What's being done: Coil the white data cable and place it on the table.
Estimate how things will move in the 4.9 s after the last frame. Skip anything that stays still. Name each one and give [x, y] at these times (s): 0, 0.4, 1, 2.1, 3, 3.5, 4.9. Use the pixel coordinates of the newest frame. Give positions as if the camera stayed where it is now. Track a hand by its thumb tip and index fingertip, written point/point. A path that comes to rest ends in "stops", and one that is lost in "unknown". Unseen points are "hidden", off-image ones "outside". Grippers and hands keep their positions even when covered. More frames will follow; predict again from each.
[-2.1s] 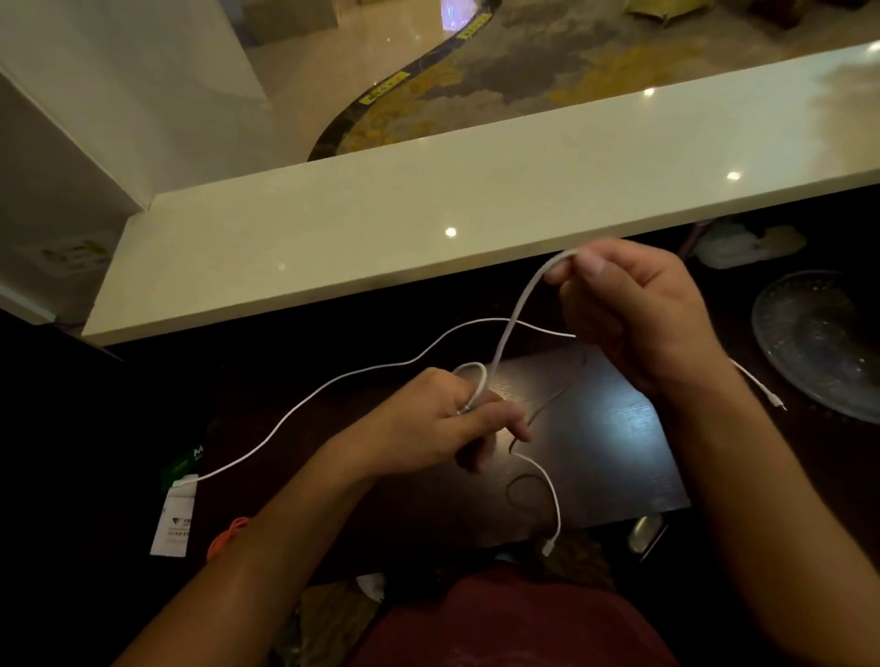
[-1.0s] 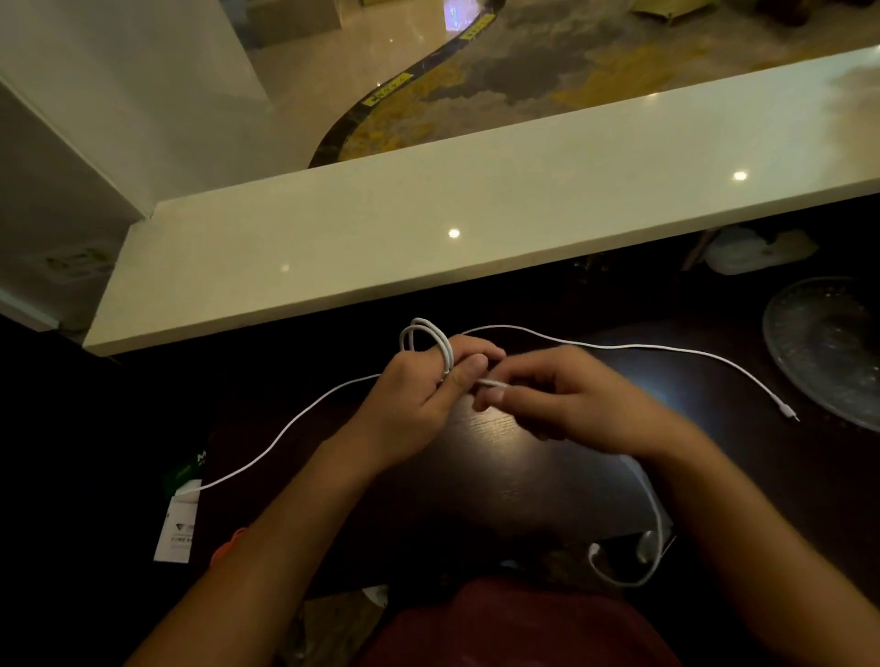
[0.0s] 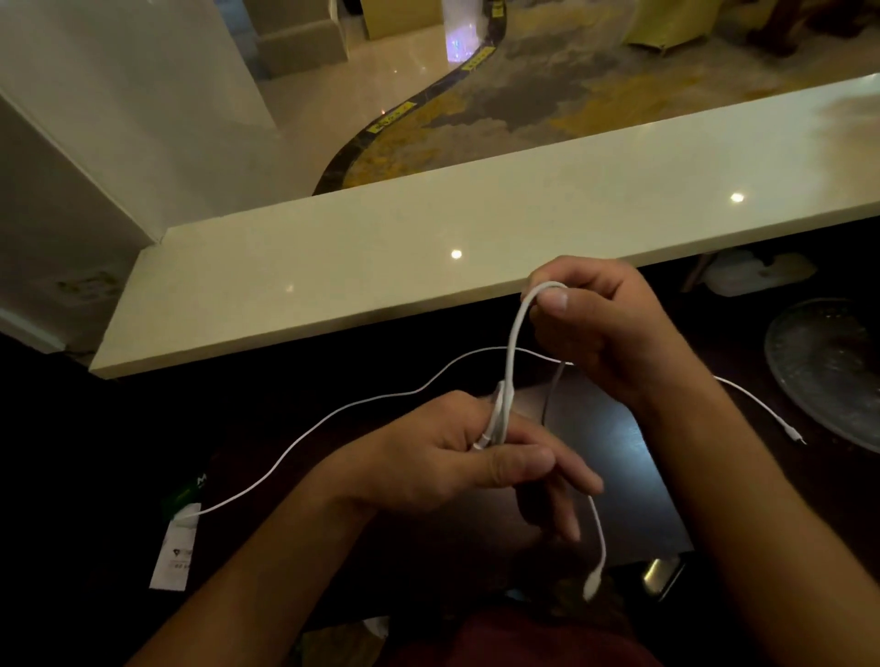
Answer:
white data cable: [506, 392] [405, 347] [420, 368] [427, 355] [472, 399] [483, 393] [519, 404]
left hand: [539, 443]/[576, 464] [474, 339]/[504, 258] [479, 392]/[471, 345] [501, 358]/[556, 354] [526, 412]/[513, 456] [532, 407]/[527, 468] [429, 367]/[460, 389]
right hand: [533, 309]/[525, 311] [474, 373]/[462, 387] [495, 398]/[488, 425] [480, 373]/[472, 397] [529, 387]/[520, 382] [501, 369]/[488, 361] [520, 361]/[508, 354]

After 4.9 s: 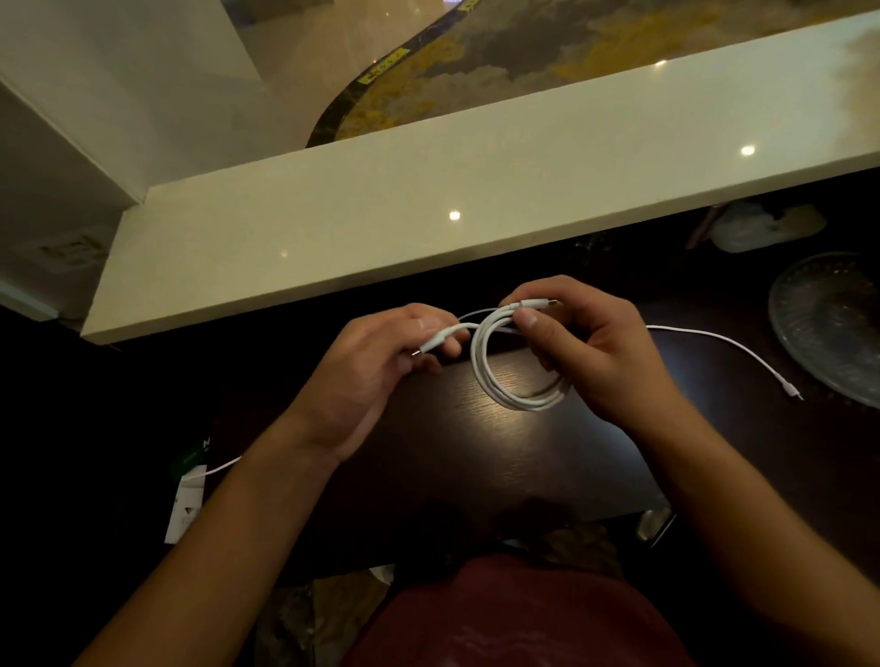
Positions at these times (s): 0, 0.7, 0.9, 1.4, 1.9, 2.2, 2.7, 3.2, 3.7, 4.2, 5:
white data cable: [517, 360] [501, 366] [500, 370] [510, 382] [524, 390] [520, 392] [506, 371] [484, 380] [483, 358] [481, 355] [471, 363]
left hand: [424, 324]/[457, 346] [484, 359]/[473, 328] [478, 355]/[484, 346] [452, 355]/[495, 372] [481, 399]/[484, 397] [463, 404]/[456, 393] [492, 337]/[497, 371] [479, 334]/[492, 352] [469, 312]/[478, 332] [470, 312]/[478, 309] [475, 367]/[480, 351]
right hand: [519, 317]/[506, 310] [501, 331]/[487, 324] [494, 341]/[478, 335] [520, 336]/[497, 332] [509, 339]/[497, 347] [515, 353]/[514, 363] [500, 327]/[492, 334] [517, 319]/[500, 317] [492, 323]/[475, 352] [506, 376]/[476, 368] [485, 374]/[478, 345]

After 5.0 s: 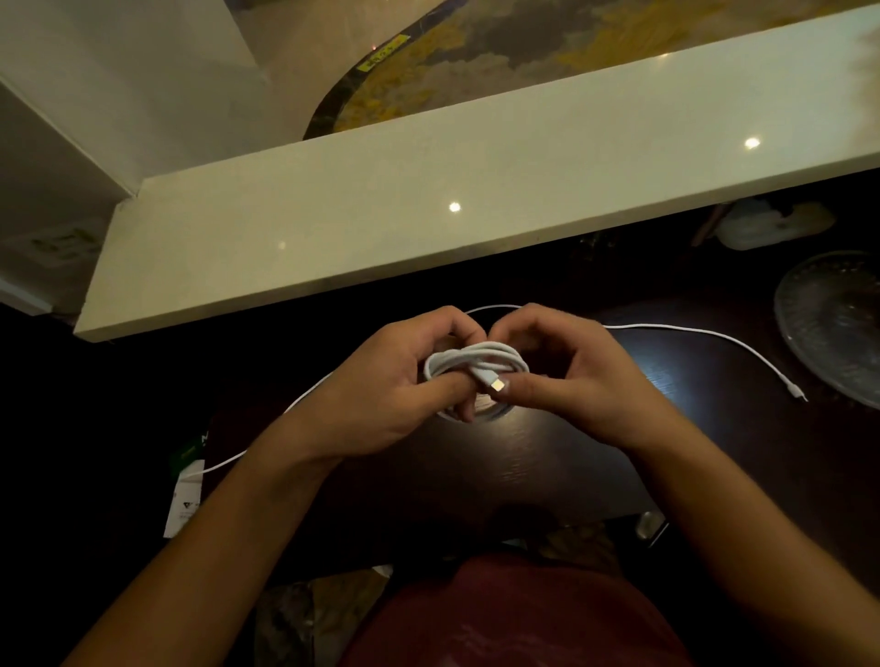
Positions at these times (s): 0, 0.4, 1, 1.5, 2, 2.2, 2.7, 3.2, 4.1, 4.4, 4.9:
white data cable: [476, 371] [483, 376] [471, 372] [469, 369] [466, 383] [466, 375] [482, 360] [485, 357] [428, 304] [444, 309] [475, 319]
left hand: [480, 375]/[485, 359] [497, 370]/[495, 356] [491, 376]/[501, 351] [473, 325]/[476, 303] [468, 330]/[472, 319] [471, 339]/[467, 318] [470, 363]/[471, 316] [450, 344]/[470, 326] [414, 317]/[406, 290] [426, 322]/[416, 281] [456, 336]/[456, 294]
right hand: [490, 382]/[482, 352] [504, 376]/[500, 337] [489, 341]/[473, 316] [484, 336]/[479, 319] [482, 356]/[474, 332] [486, 344]/[478, 324] [502, 327]/[489, 325] [505, 330]/[491, 321] [452, 380]/[465, 402] [465, 362]/[479, 374] [484, 328]/[477, 346]

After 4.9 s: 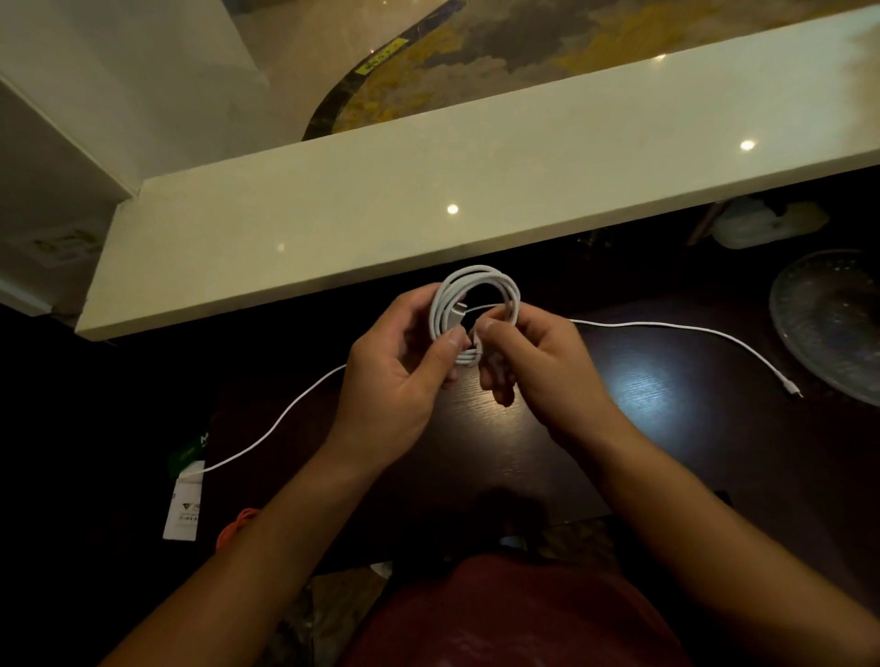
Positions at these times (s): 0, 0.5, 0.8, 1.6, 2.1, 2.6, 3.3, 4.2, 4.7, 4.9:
white data cable: [474, 314] [436, 306] [435, 323] [418, 327] [438, 333] [442, 344] [307, 397] [193, 547] [243, 531] [249, 529]
left hand: [456, 330]/[456, 288] [419, 319]/[420, 300] [437, 340]/[433, 334] [422, 337]/[414, 332] [390, 323]/[425, 338] [407, 343]/[424, 340] [264, 404]/[265, 348] [155, 561]/[161, 531] [210, 541]/[214, 516] [217, 539]/[223, 514]
right hand: [483, 323]/[476, 340] [462, 339]/[448, 331] [462, 335]/[467, 362] [461, 342]/[452, 328] [480, 333]/[462, 316] [479, 341]/[475, 305] [333, 404]/[336, 358] [184, 551]/[193, 522] [239, 526]/[246, 505] [245, 522]/[254, 502]

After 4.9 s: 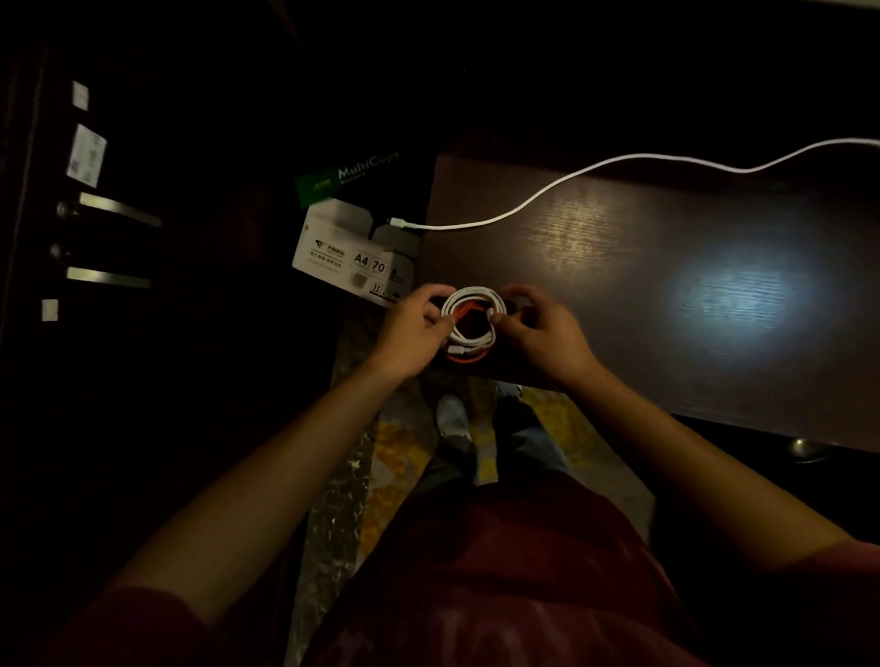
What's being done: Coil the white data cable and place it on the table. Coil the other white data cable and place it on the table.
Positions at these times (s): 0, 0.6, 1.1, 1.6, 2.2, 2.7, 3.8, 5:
white data cable: [818, 144] [818, 144] [818, 144] [818, 144] [818, 144] [818, 144] [831, 173] outside
left hand: [451, 318]/[453, 292] [457, 308]/[456, 289] [443, 302]/[439, 270] [508, 266]/[509, 197] [629, 168]/[629, 93] [562, 223]/[544, 178] outside outside
right hand: [494, 315]/[498, 294] [493, 324]/[498, 301] [527, 321]/[540, 290] [731, 344]/[808, 276] outside outside [856, 339]/[854, 314] outside

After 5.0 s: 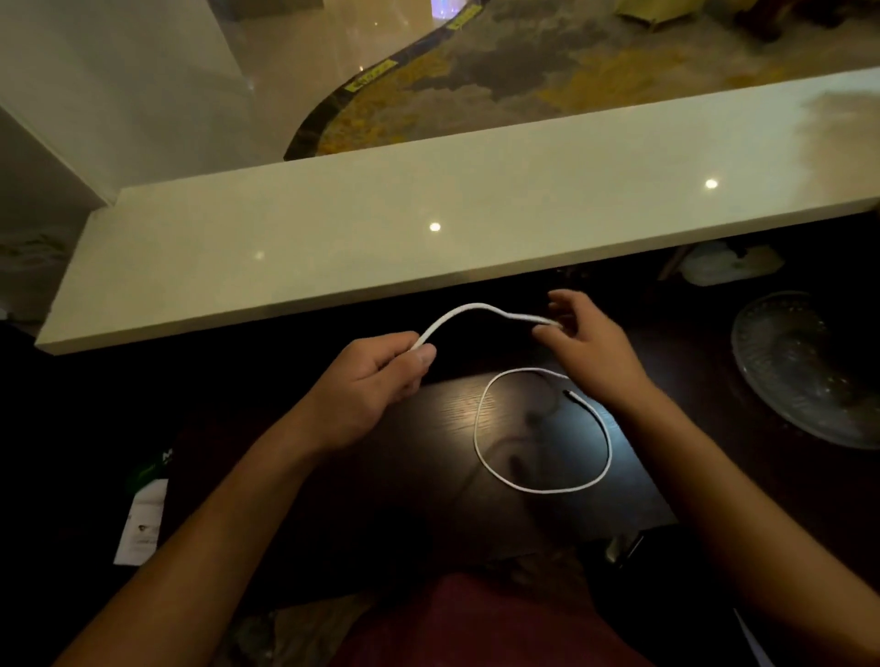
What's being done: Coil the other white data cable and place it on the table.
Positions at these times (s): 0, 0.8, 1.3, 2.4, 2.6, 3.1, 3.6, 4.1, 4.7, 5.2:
white data cable: [529, 318] [439, 439] [460, 402] [459, 422] [477, 405] [514, 374] [445, 355] [426, 350] [420, 384] [454, 401]
left hand: [432, 347]/[412, 387] [283, 360]/[325, 377] [233, 289]/[277, 288] [421, 424]/[394, 416] [405, 406]/[359, 419] [490, 499]/[399, 524] [325, 474]/[289, 538] [404, 378]/[419, 409] [402, 420]/[417, 422] [443, 440]/[438, 463]
right hand: [537, 333]/[546, 302] [400, 366]/[402, 404] [443, 415]/[454, 437] [420, 438]/[435, 454] [437, 425]/[467, 443] [428, 330]/[447, 352] [460, 408]/[470, 442] [416, 438]/[412, 478] [437, 416]/[437, 460] [378, 436]/[394, 459]

